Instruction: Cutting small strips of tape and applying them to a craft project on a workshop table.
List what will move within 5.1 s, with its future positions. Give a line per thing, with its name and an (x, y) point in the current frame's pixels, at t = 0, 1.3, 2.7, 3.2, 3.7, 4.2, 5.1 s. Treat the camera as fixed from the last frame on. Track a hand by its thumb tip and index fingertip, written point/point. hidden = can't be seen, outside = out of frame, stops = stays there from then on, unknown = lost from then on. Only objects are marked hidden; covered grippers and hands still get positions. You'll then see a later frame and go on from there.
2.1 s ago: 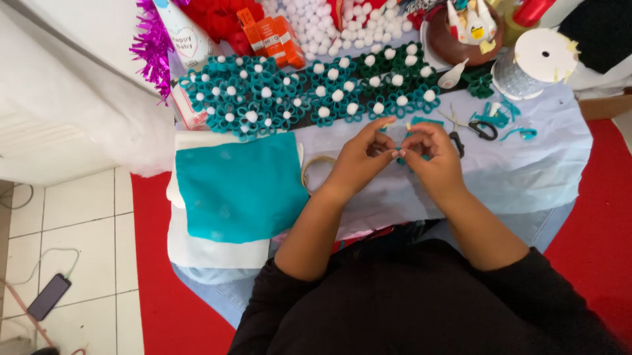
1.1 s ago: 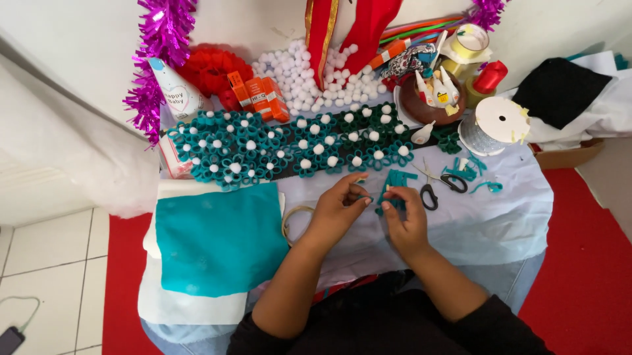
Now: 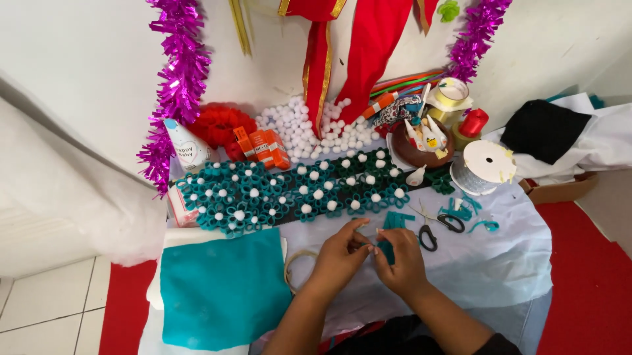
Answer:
right hand: (376, 248)/(378, 233) (376, 249)/(377, 235) (378, 249)/(374, 232) (375, 248)/(374, 233) (375, 251)/(374, 241) (368, 256)/(374, 244) (366, 250)/(369, 251)

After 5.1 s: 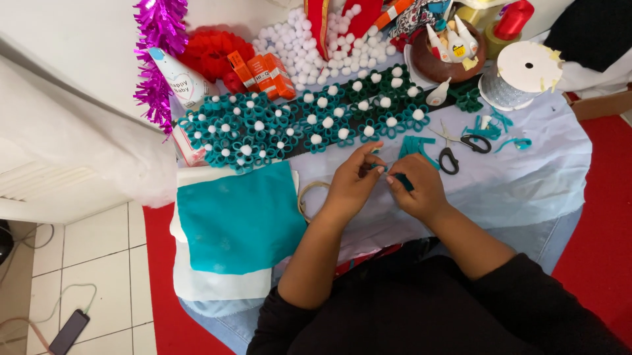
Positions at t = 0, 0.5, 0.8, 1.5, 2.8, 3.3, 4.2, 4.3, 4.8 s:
left hand: (380, 168)/(381, 144) (379, 170)/(381, 145) (379, 170)/(381, 145) (385, 175)/(384, 149) (384, 172)/(385, 149) (384, 173)/(385, 148) (383, 175)/(392, 151) stops

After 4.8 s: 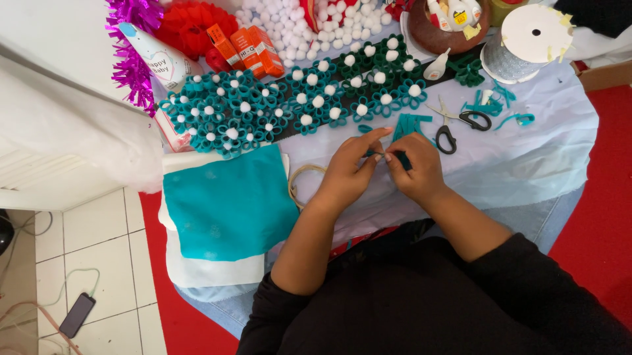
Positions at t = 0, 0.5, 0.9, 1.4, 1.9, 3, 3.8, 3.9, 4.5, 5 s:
small teal felt strip: (381, 154) (383, 157) (385, 153) (384, 152) (383, 150) (382, 149) (362, 139) (362, 139) hidden hidden
small teal felt strip: hidden hidden hidden hidden hidden hidden (415, 130) (423, 134) (417, 140) (376, 147)
left hand: (378, 156)/(386, 130) (382, 158)/(390, 130) (382, 156)/(386, 128) (382, 156)/(386, 126) (379, 155)/(385, 125) (364, 155)/(375, 125) (350, 141)/(353, 123) (352, 140)/(358, 123) (361, 143)/(368, 127) (368, 142)/(359, 118)
right hand: (385, 152)/(386, 153) (388, 155)/(390, 154) (389, 153)/(391, 154) (388, 151)/(390, 152) (388, 152)/(390, 149) (389, 150)/(390, 149) (407, 132)/(408, 127) (419, 137)/(418, 135) (402, 143)/(404, 141) (372, 141)/(370, 136)

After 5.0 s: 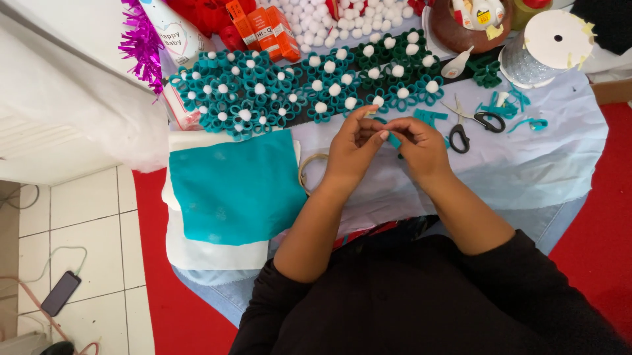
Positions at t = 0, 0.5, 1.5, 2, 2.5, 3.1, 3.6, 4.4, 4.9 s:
small teal felt strip: (392, 138) (389, 135) (396, 138) (395, 137) (393, 137) (392, 137) (393, 136) (388, 128) (390, 124)
left hand: (385, 132)/(378, 107) (379, 128)/(372, 106) (391, 138)/(384, 111) (387, 137)/(382, 112) (387, 140)/(382, 112) (390, 141)/(385, 111) (390, 140)/(383, 111) (397, 148)/(397, 112) (395, 148)/(391, 108)
right hand: (388, 133)/(386, 127) (396, 140)/(401, 126) (392, 141)/(400, 134) (397, 138)/(398, 134) (394, 139)/(399, 132) (401, 136)/(399, 134) (398, 137)/(397, 135) (396, 120)/(395, 117) (392, 115)/(389, 115)

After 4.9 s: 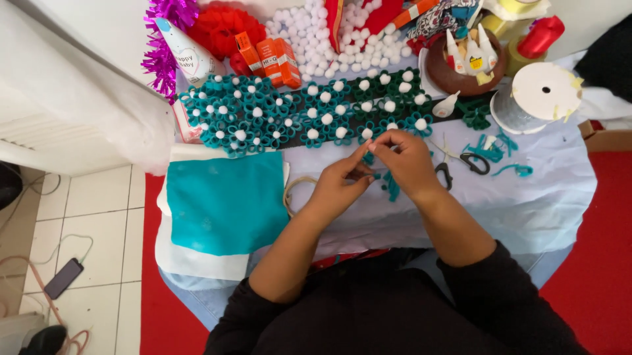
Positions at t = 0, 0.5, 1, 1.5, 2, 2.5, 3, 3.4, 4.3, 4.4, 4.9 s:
small teal felt strip: (369, 156) (347, 149) (324, 141) (359, 151) (401, 162) (404, 164) (408, 168) (397, 164) (396, 169) stops
left hand: (372, 179)/(371, 141) (372, 168)/(363, 135) (323, 148)/(318, 129) (357, 152)/(346, 131) (405, 165)/(391, 141) (409, 170)/(398, 146) (410, 175)/(406, 152) (400, 171)/(390, 147) (395, 173)/(389, 149) (396, 174)/(389, 149) (396, 175)/(399, 152)
right hand: (372, 147)/(369, 147) (412, 134)/(410, 138) (453, 119)/(450, 125) (412, 146)/(409, 149) (415, 158)/(413, 160) (411, 160)/(413, 162) (409, 162)/(414, 147) (402, 163)/(401, 158) (403, 166)/(399, 164) (405, 167)/(401, 166) (399, 166)/(396, 167)

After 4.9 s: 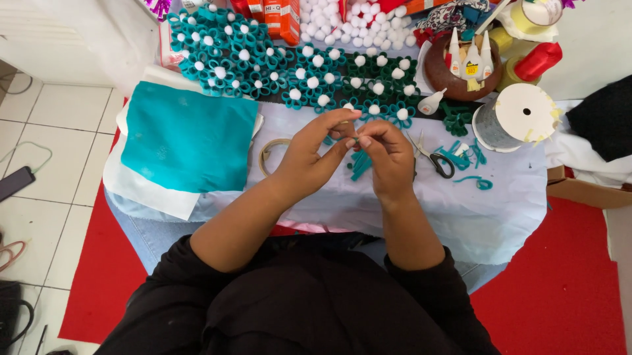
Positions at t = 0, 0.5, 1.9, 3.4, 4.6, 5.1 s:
roll of yellowish tape: (278, 158) (278, 158) (278, 158) (294, 158) (337, 202) (338, 205)
small teal felt strip: (357, 139) (354, 147) (338, 138) stops
left hand: (353, 140)/(360, 115) (352, 145)/(359, 114) (341, 143)/(340, 108) (302, 174)/(313, 126) (350, 219)/(354, 149) (350, 219)/(364, 176)
right hand: (361, 136)/(358, 137) (356, 141)/(353, 142) (346, 142)/(345, 128) (417, 120)/(416, 116) (368, 171)/(356, 164) (377, 167)/(362, 165)

